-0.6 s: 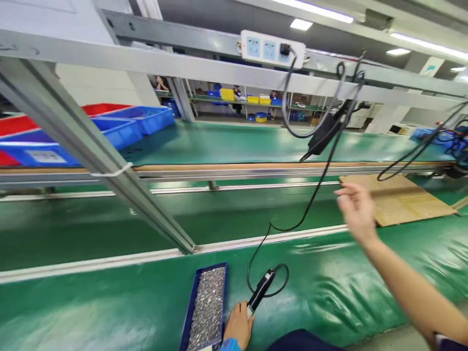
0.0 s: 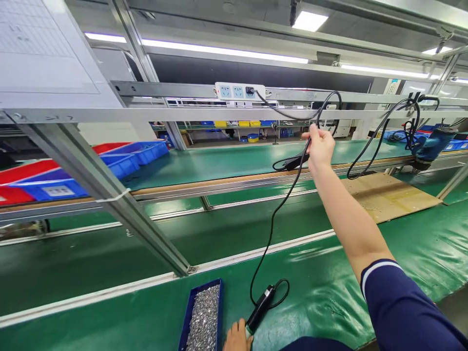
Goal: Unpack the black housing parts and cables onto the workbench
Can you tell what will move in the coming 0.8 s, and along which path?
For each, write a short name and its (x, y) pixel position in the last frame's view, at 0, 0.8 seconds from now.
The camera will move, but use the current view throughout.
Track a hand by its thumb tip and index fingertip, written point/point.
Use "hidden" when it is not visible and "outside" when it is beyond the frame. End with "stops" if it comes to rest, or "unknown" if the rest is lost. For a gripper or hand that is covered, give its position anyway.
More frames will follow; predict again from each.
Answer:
black electric screwdriver: (260, 310) (278, 323)
black power adapter with cord: (295, 162) (310, 179)
left hand: (246, 339)/(244, 323) (260, 345)/(263, 328)
right hand: (315, 118)/(311, 130) (300, 321)/(300, 325)

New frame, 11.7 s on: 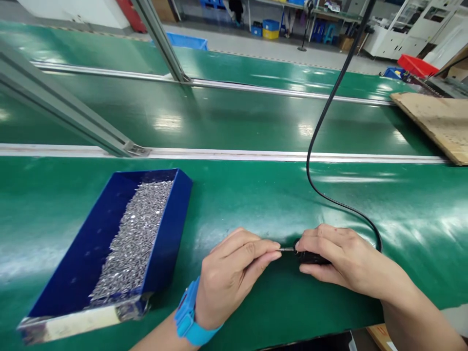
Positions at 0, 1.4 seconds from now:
black electric screwdriver: (322, 257) (324, 272)
thin metal screwdriver bit: (285, 250) (288, 271)
left hand: (275, 253)/(279, 248) (281, 273)/(287, 272)
right hand: (307, 268)/(297, 251) (308, 293)/(295, 262)

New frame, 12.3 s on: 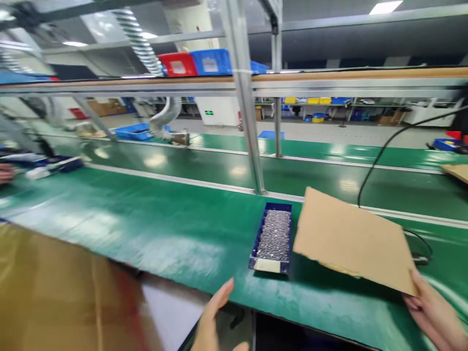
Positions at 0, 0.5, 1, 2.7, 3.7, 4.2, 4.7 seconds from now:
small flat cardboard sheet: (354, 240) (236, 215) (226, 216) hidden hidden hidden hidden
left hand: (249, 326)/(241, 277) (207, 249)/(205, 257) (210, 227)/(202, 232) outside unknown
right hand: (408, 270)/(405, 285) (373, 290)/(355, 268) (406, 303)/(397, 294) outside unknown

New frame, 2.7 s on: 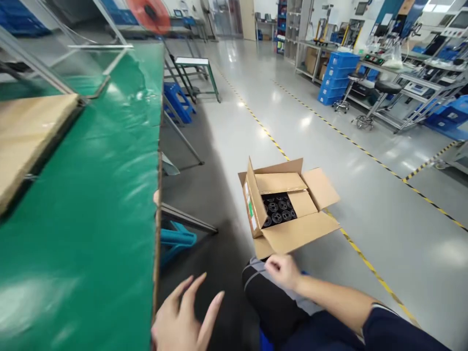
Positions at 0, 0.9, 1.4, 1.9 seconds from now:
left hand: (210, 297)/(200, 276) (254, 204)/(249, 194) (253, 206)/(249, 200) (254, 204)/(250, 202)
right hand: (268, 265)/(268, 271) (291, 207)/(293, 199) (294, 204)/(288, 200) (287, 201)/(287, 201)

